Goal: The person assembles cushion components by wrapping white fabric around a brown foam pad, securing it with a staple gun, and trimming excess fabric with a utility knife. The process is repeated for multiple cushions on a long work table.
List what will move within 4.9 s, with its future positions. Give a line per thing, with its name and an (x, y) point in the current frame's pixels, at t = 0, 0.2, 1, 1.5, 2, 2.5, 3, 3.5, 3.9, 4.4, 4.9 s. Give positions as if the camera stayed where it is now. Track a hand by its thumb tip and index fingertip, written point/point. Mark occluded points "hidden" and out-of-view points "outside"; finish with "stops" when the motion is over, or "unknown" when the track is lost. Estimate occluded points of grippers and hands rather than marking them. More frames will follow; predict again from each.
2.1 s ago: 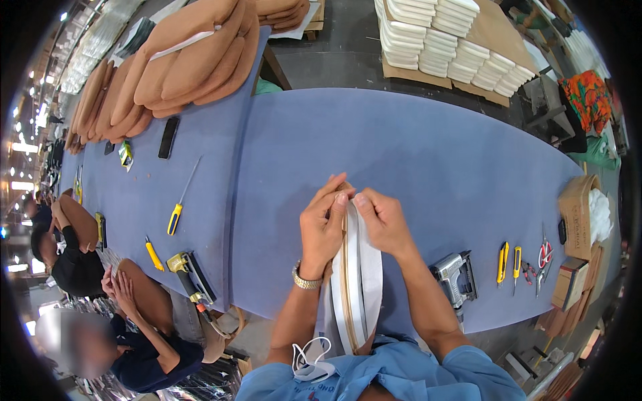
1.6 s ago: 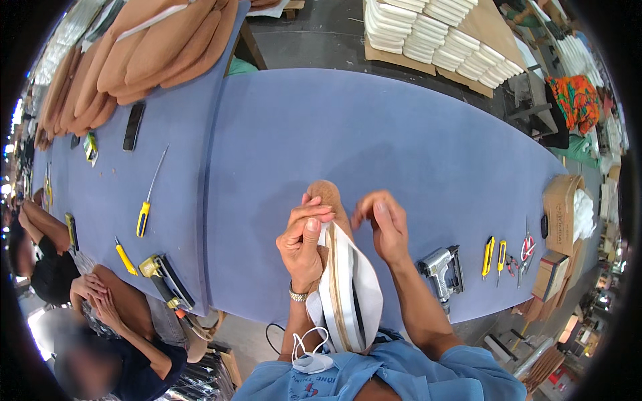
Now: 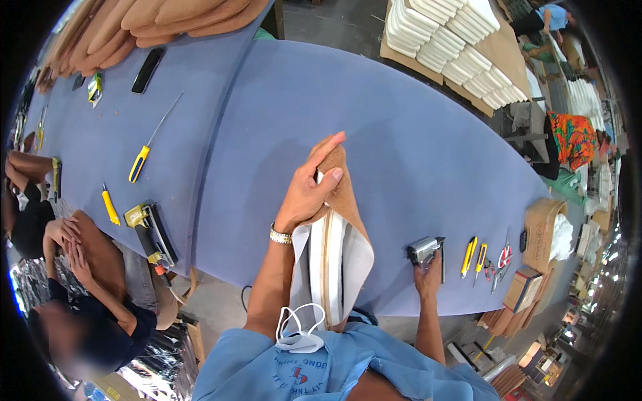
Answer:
brown fabric-covered cushion: (331, 246) (337, 240) (339, 237) (353, 243) (312, 232) (283, 241) (320, 355) (278, 353) (252, 359) (245, 338) (295, 329)
silver pneumatic staple gun: (426, 255) (433, 242) (373, 178) (387, 178) (380, 211) (413, 241) (423, 255) stops
left hand: (340, 173)/(342, 138) (342, 174)/(344, 135) (342, 178)/(350, 135) (346, 182)/(353, 137) (305, 143)/(316, 116) (271, 141)/(264, 139) (325, 369)/(276, 351) (306, 385)/(233, 351) (256, 386)/(197, 339) outside/(208, 379) (271, 365)/(244, 351)
right hand: (419, 271)/(434, 254) (421, 247)/(430, 234) (388, 207)/(368, 157) (386, 199)/(375, 163) (376, 224)/(369, 181) (407, 256)/(418, 241) (402, 311)/(391, 270) (276, 296)/(230, 271) (192, 306)/(191, 297) (254, 235)/(249, 245) (375, 250)/(361, 250)

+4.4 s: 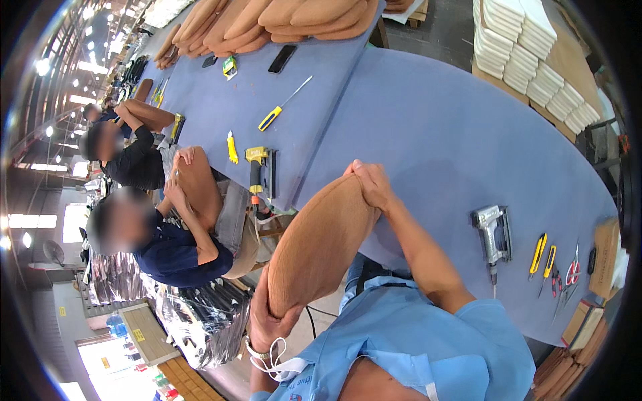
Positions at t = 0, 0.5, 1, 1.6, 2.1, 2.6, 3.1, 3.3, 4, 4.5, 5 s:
brown fabric-covered cushion: (321, 241) (367, 246) (408, 234) (402, 240) (390, 236) (390, 230) (382, 235) (388, 239) (378, 241) (378, 238) (390, 235)
left hand: (302, 309)/(269, 263) (328, 302)/(311, 272) (348, 258)/(354, 252) (350, 249)/(352, 245) (338, 231)/(344, 233) (373, 253)/(383, 227) (357, 256)/(369, 226) (360, 255)/(375, 227) (333, 260)/(340, 236) (341, 254)/(350, 229) (350, 259)/(358, 236)
right hand: (356, 162)/(348, 180) (441, 165)/(433, 176) (445, 219)/(449, 220) (368, 205)/(374, 197) (354, 197)/(371, 199) (363, 195)/(374, 195) (384, 211)/(395, 209) (383, 210)/(395, 215) (361, 212)/(375, 207) (350, 211)/(362, 208) (416, 211)/(422, 208)

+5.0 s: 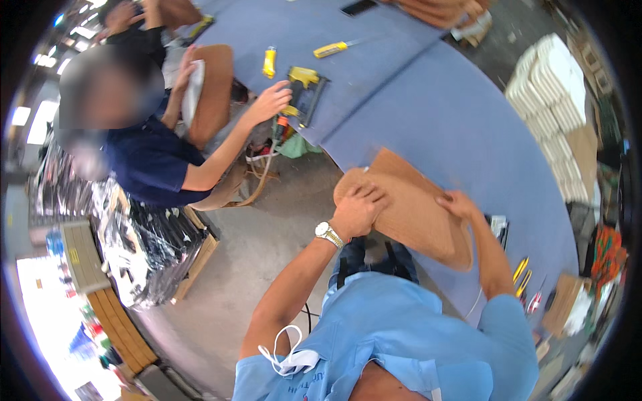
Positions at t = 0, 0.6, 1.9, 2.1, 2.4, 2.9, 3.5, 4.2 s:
brown fabric-covered cushion: (409, 211) (455, 189) (438, 199) (432, 193) (471, 206) (479, 264) (492, 276) (496, 275)
left hand: (370, 219)/(389, 199) (452, 230)/(434, 194) (444, 131)/(424, 107) (437, 130)/(415, 104) (461, 261)/(437, 205) (458, 294)/(443, 255) (457, 315)/(467, 282) (463, 311)/(474, 275)
right hand: (435, 198)/(436, 198) (454, 214)/(443, 211) (444, 219)/(434, 221) (449, 217)/(440, 217) (514, 192)/(503, 178) (470, 289)/(468, 282) (474, 306)/(478, 301) (479, 305)/(477, 302)

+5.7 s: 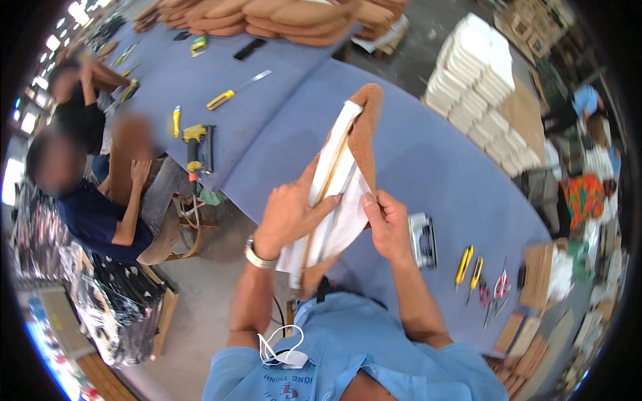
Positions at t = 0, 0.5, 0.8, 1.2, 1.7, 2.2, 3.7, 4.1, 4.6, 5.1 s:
brown fabric-covered cushion: (338, 185) (360, 265) (356, 258) (360, 267) (360, 279) (364, 276) (371, 266) (368, 262) (369, 262) (368, 255)
left hand: (336, 200)/(317, 160) (357, 263)/(358, 228) (354, 259)/(349, 226) (390, 248)/(392, 201) (399, 251)/(404, 208) (400, 252)/(408, 211) (398, 252)/(408, 224) (398, 248)/(414, 223) (392, 248)/(403, 229) (394, 253)/(403, 235)
right hand: (365, 199)/(362, 209) (385, 239)/(402, 223) (393, 224)/(395, 228) (403, 230)/(408, 223) (404, 230)/(410, 226) (407, 231)/(415, 227) (409, 241)/(416, 235) (408, 246)/(412, 244) (405, 246)/(412, 239) (413, 253)/(418, 246)

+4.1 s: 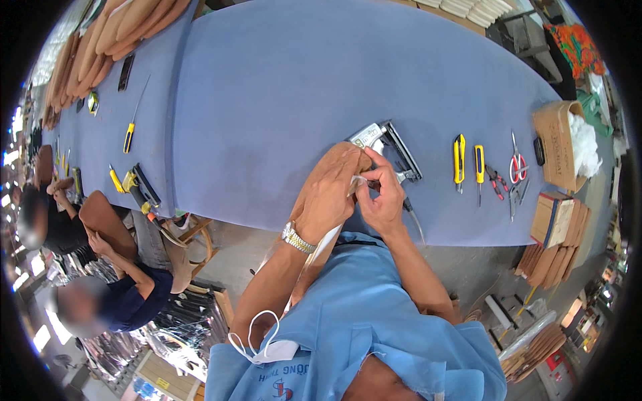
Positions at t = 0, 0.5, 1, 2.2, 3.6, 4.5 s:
silver pneumatic staple gun: (389, 148) (389, 148) (389, 148) (392, 220) (394, 210) (428, 204)
yellow utility knife: (458, 161) (458, 161) (458, 161) (458, 161) (458, 161) (456, 148)
left hand: (352, 186)/(358, 149) (346, 187)/(349, 160) (352, 192)/(352, 167) (348, 197)/(355, 167) (348, 190)/(341, 165) (358, 184)/(356, 156)
right hand: (362, 180)/(366, 175) (356, 184)/(361, 171) (377, 182)/(380, 169) (383, 229)/(389, 193) (388, 225)/(391, 184) (443, 159)/(457, 149)

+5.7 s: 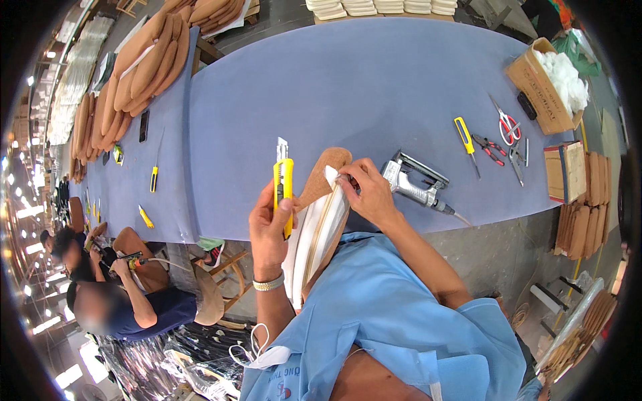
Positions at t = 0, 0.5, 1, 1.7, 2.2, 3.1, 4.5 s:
brown fabric-covered cushion: (319, 223) (316, 224) (314, 224) (317, 226) (308, 218) (331, 231) (331, 231)
yellow utility knife: (284, 192) (306, 185) (329, 181) (329, 185) (322, 201) (245, 194) (350, 137)
left hand: (288, 200)/(281, 177) (306, 197)/(301, 175) (318, 200)/(318, 173) (323, 202)/(318, 178) (319, 220)/(313, 196) (255, 198)/(239, 185) (271, 248)/(283, 245)
right hand: (340, 182)/(341, 173) (339, 176)/(343, 172) (337, 176)/(343, 171) (343, 173)/(346, 169) (347, 176)/(349, 174) (423, 157)/(421, 157) (392, 142)/(388, 128)

